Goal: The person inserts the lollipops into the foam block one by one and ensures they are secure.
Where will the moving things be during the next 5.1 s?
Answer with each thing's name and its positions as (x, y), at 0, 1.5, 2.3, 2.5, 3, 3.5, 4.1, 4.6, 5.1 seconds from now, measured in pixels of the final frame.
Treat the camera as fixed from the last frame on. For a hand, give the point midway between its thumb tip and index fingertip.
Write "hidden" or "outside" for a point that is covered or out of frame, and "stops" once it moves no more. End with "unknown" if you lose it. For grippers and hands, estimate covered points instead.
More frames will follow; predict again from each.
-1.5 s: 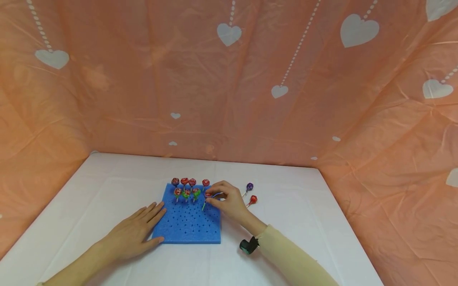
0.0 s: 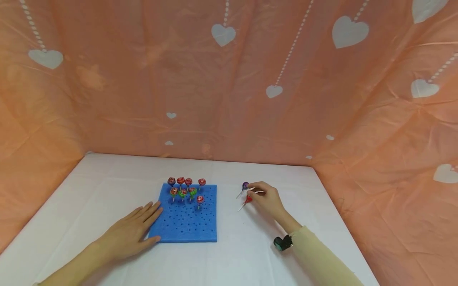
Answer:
red lollipop: (248, 199) (245, 193) (201, 190) (193, 193) (189, 200) stops
right hand: (244, 190) (243, 192) (197, 190) (190, 195) (185, 202) (184, 205) (186, 203) (225, 184) (246, 180)

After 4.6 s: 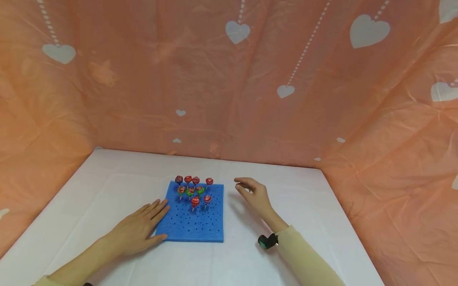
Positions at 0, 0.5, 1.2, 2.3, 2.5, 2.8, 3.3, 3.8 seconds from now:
purple lollipop: (252, 186) (252, 186) (252, 187) (230, 180) (216, 181) (199, 184) (186, 196) hidden
right hand: (233, 183) (253, 180) (251, 184) (226, 179) (214, 180) (196, 185) (181, 196) unknown

